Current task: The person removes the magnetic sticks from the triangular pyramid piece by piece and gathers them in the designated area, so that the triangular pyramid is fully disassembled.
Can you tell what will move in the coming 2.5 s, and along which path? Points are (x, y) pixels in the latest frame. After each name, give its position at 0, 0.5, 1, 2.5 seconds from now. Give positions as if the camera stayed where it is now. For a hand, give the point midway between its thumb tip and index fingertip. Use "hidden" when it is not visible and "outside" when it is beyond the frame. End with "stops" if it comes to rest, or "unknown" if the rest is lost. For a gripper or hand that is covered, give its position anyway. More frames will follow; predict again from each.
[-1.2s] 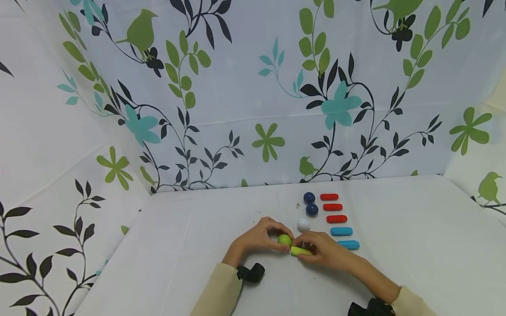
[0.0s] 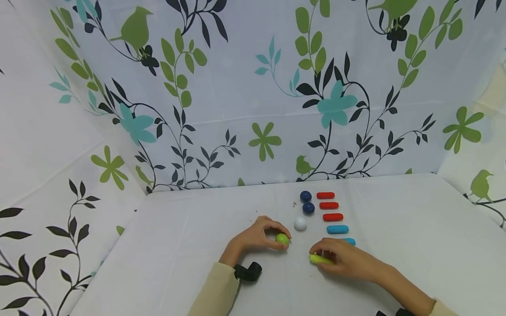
lime green magnetic ball: (282, 240) (282, 239) (283, 239) (309, 250)
lime green magnetic stick: (322, 260) (337, 262) (346, 259) (351, 258)
left hand: (284, 243) (284, 243) (284, 241) (307, 250)
right hand: (308, 260) (324, 262) (333, 261) (338, 256)

